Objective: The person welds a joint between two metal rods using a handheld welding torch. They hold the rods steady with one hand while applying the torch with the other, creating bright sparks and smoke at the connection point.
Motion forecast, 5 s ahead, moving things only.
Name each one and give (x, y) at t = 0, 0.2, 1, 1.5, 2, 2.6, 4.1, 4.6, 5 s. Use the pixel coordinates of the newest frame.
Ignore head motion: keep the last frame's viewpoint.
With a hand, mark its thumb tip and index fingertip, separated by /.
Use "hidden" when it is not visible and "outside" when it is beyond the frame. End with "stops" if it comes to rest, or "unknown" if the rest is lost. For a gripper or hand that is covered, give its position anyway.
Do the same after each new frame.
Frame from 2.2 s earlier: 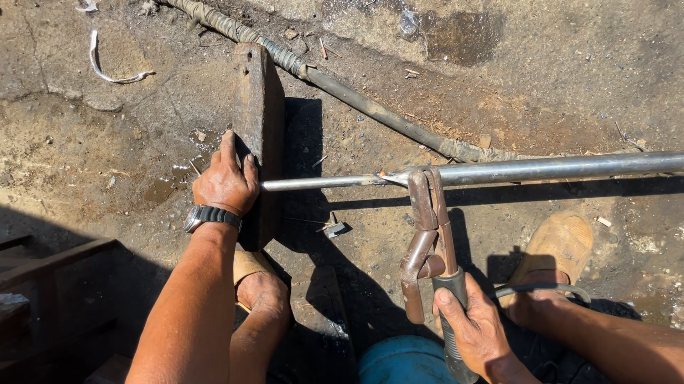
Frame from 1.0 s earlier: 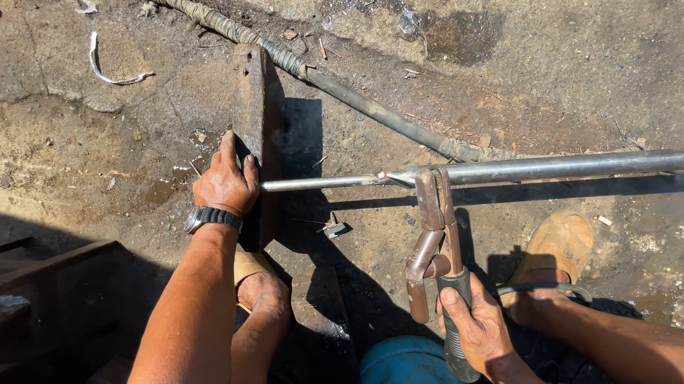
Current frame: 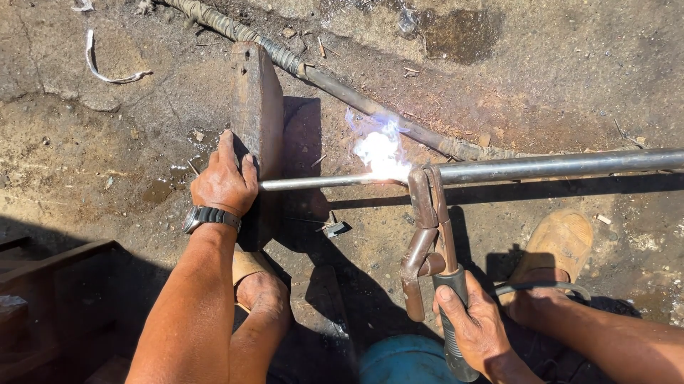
welding electrode holder with black handle: (438, 259) (443, 266) (440, 259) (437, 257) (436, 256) (459, 250) (541, 239) (469, 231) (456, 235)
steel pipe with welded-on pointed rod: (460, 172) (459, 172) (458, 170) (458, 170) (459, 169) (461, 163) (464, 168) (461, 161) (451, 161)
left hand: (249, 157)/(228, 130) (249, 157)/(228, 131) (249, 157)/(227, 130) (250, 157)/(228, 130) (250, 157)/(227, 130) (249, 154)/(229, 133) (222, 169)/(219, 192) (218, 171)/(236, 195) (219, 170)/(242, 191)
right hand: (441, 287)/(436, 296) (449, 295)/(440, 270) (444, 287)/(436, 287) (441, 285)/(434, 288) (439, 283)/(432, 288) (466, 279)/(454, 256) (548, 278)/(540, 266) (479, 265)/(481, 255) (465, 269)/(471, 254)

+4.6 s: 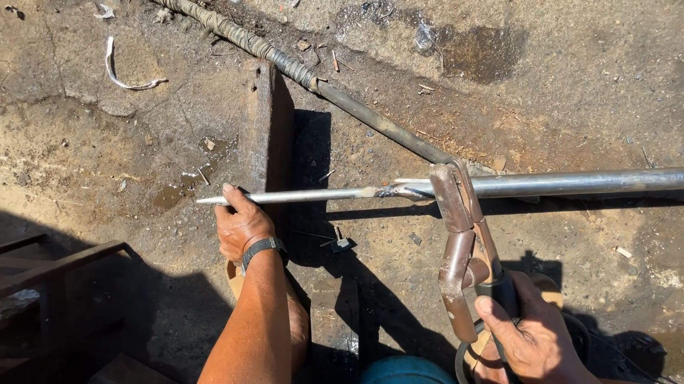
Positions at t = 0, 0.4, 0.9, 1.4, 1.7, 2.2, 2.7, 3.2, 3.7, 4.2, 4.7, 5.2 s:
welding electrode holder with black handle: (473, 261) (461, 263) (458, 264) (458, 265) (455, 266) (493, 264) (462, 270) (454, 267) (508, 268) (463, 277) (452, 271) (452, 272)
steel pipe with welded-on pointed rod: (470, 187) (459, 185) stops
right hand: (482, 299)/(485, 287) (468, 301)/(475, 284) (465, 300)/(473, 281) (466, 301)/(474, 281) (463, 302)/(473, 283) (482, 300)/(487, 276) (463, 304)/(477, 291) (460, 303)/(478, 281) (501, 273)/(476, 265) (454, 306)/(467, 289) (447, 297)/(455, 290) (446, 298)/(454, 289)

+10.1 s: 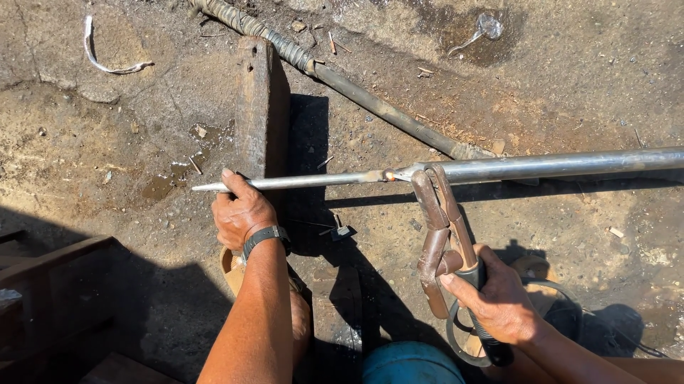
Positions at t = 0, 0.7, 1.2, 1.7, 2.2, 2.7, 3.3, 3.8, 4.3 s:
welding electrode holder with black handle: (451, 256) (458, 256) (450, 257) (446, 256) (501, 254) (614, 282) (524, 281) (456, 273) (448, 269)
steel pipe with welded-on pointed rod: (462, 171) (465, 170) (461, 171) (459, 171) (468, 170) (496, 167) (477, 169) (469, 173) (465, 174)
left hand: (224, 174)/(237, 190) (225, 174)/(235, 189) (226, 173)/(237, 190) (224, 174)/(238, 192) (227, 171)/(210, 191) (244, 195)/(249, 168) (252, 198)/(231, 174) (256, 204)/(233, 185) (256, 205)/(234, 186)
right hand: (447, 278)/(458, 272) (450, 278)/(464, 275) (446, 278)/(456, 271) (444, 282)/(449, 268) (483, 270)/(491, 261) (549, 285)/(552, 269) (494, 296)/(495, 287) (450, 287)/(454, 280) (443, 284)/(452, 282)

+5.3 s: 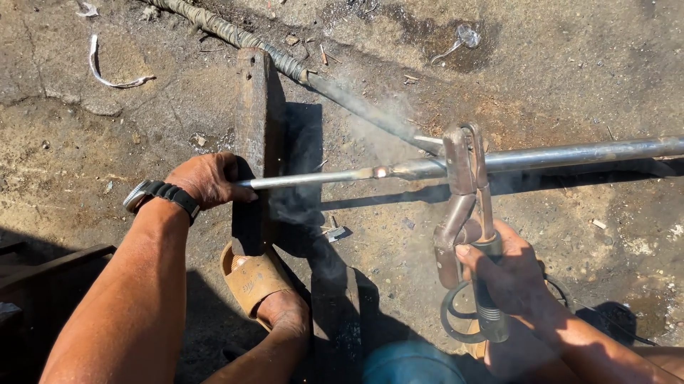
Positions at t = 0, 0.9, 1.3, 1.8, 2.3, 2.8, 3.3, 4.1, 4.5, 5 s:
welding electrode holder with black handle: (472, 229) (451, 303) (429, 293) (426, 291) (404, 286) stops
steel pipe with welded-on pointed rod: (451, 166) (472, 164) (471, 150) (467, 147) (462, 150) (452, 154) (445, 167) (449, 167) (449, 170) (453, 172)
left hand: (251, 199)/(234, 184) (269, 195)/(242, 200) (268, 169)/(234, 183) (267, 166)/(236, 178) (267, 172)/(234, 181) (259, 180)/(231, 172) (266, 186)/(228, 161) (244, 146)/(228, 139) (243, 151)/(230, 141) (247, 162)/(230, 136)
right hand: (461, 250)/(463, 232) (450, 325)/(460, 310) (422, 312)/(438, 287) (422, 301)/(428, 297) (543, 165)/(539, 126) (555, 158)/(560, 148) (541, 158)/(551, 159) (541, 162)/(548, 154) (547, 184)/(557, 153) (549, 188)/(553, 156)

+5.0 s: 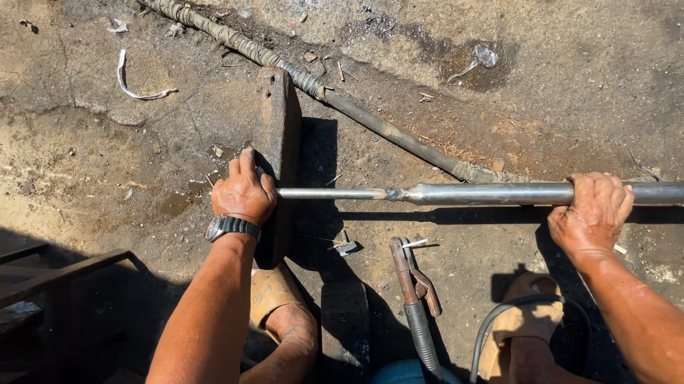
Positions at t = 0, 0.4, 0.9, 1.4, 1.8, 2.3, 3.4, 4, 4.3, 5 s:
welding electrode holder with black handle: (415, 303) (415, 303) (415, 303) (432, 327) (462, 305) (450, 282) (438, 275) (437, 274) (437, 274) (427, 292)
right hand: (569, 213)/(574, 181) (571, 210)/(574, 180) (440, 306)/(460, 305) (427, 360)/(438, 345) (474, 341)/(476, 312) (454, 310)/(470, 304) (443, 304)/(450, 296) (441, 303)/(445, 292) (442, 304)/(445, 294) (443, 322)/(441, 304)

